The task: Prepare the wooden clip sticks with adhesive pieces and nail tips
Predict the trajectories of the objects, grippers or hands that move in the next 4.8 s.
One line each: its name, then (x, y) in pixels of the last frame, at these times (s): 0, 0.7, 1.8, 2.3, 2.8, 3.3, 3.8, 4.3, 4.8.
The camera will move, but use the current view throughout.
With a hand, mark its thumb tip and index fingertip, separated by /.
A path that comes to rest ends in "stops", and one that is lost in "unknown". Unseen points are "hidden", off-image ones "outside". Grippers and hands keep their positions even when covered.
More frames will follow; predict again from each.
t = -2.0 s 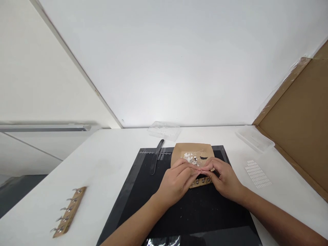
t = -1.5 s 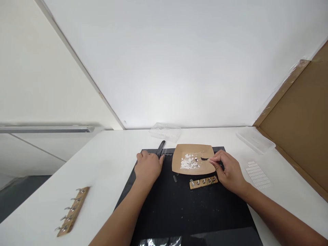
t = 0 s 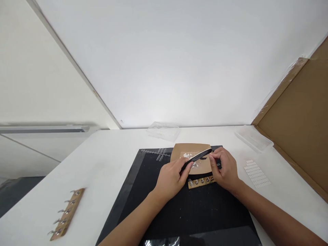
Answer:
clear nail tip: (208, 156) (207, 155) (202, 157) (203, 154) (199, 159) (196, 162) (199, 156) (201, 154) (202, 153)
right hand: (211, 157)/(211, 159) (210, 155)/(210, 158) (205, 156)/(207, 161) (204, 155)/(206, 161) (202, 156)/(204, 162) (200, 158)/(203, 165) (202, 157)/(204, 163) stops

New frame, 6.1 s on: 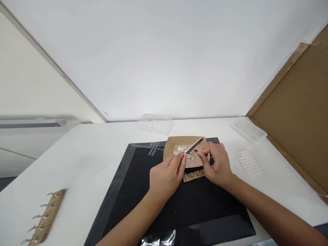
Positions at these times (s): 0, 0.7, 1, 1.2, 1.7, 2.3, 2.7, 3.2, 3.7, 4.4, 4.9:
black curved nail file: (190, 149) (190, 146) (195, 152) (196, 153) (196, 152) (194, 151) (159, 137) (154, 143) (148, 149) stops
clear nail tip: (197, 152) (207, 151) (204, 149) (203, 149) (201, 149) (199, 149) (197, 151) (194, 156) (191, 161) (192, 167) (193, 168)
left hand: (184, 156)/(183, 154) (185, 157)/(184, 149) (186, 159)/(189, 155) (189, 162)/(193, 157) (189, 162)/(194, 157) (187, 160)/(190, 157) (158, 143)/(157, 138) (157, 142)/(155, 145) (188, 160)/(190, 164) (191, 166)/(193, 164) (192, 169)/(192, 165)
right hand: (200, 153)/(203, 158) (208, 148)/(209, 153) (204, 147)/(206, 152) (205, 147)/(205, 152) (204, 149)/(205, 155) (203, 149)/(203, 155) (201, 151)/(203, 156) (197, 157)/(201, 163) (195, 164)/(199, 171) (196, 167)/(200, 174) (192, 172)/(196, 168)

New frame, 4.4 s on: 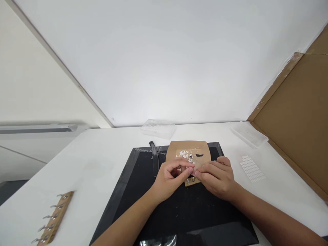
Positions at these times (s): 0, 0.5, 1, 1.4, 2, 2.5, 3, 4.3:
clear nail tip: (194, 171) (195, 172) (194, 172) (192, 178) stops
left hand: (192, 169)/(195, 168) (194, 173)/(194, 169) (193, 172)/(190, 169) (176, 168)/(176, 164) (176, 174)/(177, 167) (177, 174)/(179, 169) (175, 174)/(179, 170) (163, 174)/(157, 174)
right hand: (198, 171)/(201, 178) (193, 176)/(198, 172) (193, 175)/(195, 171) (190, 187)/(195, 176) (191, 185)/(195, 174) (190, 184)/(194, 174) (191, 184)/(194, 176) (193, 179)/(200, 180)

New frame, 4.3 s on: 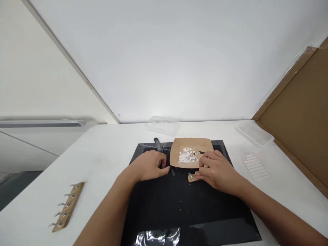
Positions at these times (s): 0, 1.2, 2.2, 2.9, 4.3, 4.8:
black curved nail file: (158, 146) (158, 146) (158, 146) (163, 145) (196, 154) (197, 154)
clear nail tip: (173, 172) (180, 164) (198, 162) (203, 154) (201, 152) (203, 149)
left hand: (167, 169)/(161, 169) (179, 164)/(177, 169) (165, 146)/(161, 151) (162, 149)/(158, 154) (192, 159)/(193, 160) (192, 159)/(193, 159)
right hand: (196, 176)/(203, 176) (204, 165)/(206, 169) (201, 163)/(201, 167) (207, 157)/(207, 160) (204, 153)/(204, 157) (206, 149)/(206, 155)

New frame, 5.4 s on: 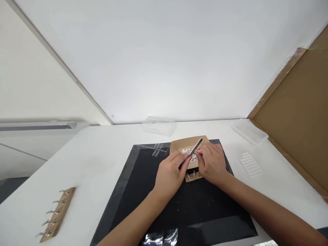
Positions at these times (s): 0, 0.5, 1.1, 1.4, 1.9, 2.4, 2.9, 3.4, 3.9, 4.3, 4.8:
black curved nail file: (192, 152) (192, 151) (191, 152) (190, 153) (190, 150) (192, 151) (190, 150) (192, 150) (193, 149) (194, 150) (174, 141)
clear nail tip: (195, 152) (195, 153) (197, 148) (195, 151) (199, 148) (201, 149) (192, 154) (196, 150) (197, 147) (195, 153) (197, 151)
left hand: (189, 157)/(191, 157) (189, 156)/(192, 156) (189, 157)/(191, 157) (189, 157)/(192, 157) (187, 156)/(190, 154) (188, 156)/(187, 150) (188, 156)/(189, 153) (189, 156)/(191, 153) (189, 156)/(191, 153) (189, 156)/(191, 154) (171, 146)/(169, 140)

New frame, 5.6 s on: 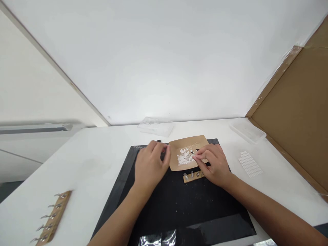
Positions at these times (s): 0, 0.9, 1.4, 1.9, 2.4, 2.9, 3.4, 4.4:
clear nail tip: (193, 156) (197, 168) (197, 169) (195, 170) (197, 172) stops
left hand: (167, 147)/(166, 150) (196, 166)/(198, 167) (197, 171)/(193, 170) (193, 171)/(193, 169) (194, 178)/(191, 179) (195, 178)/(191, 179) (195, 179)/(200, 174) (197, 177)/(199, 176)
right hand: (197, 156)/(200, 161) (197, 167)/(204, 174) (196, 171)/(197, 166) (195, 177)/(200, 170) (197, 174)/(202, 170) (198, 175)/(203, 170) stops

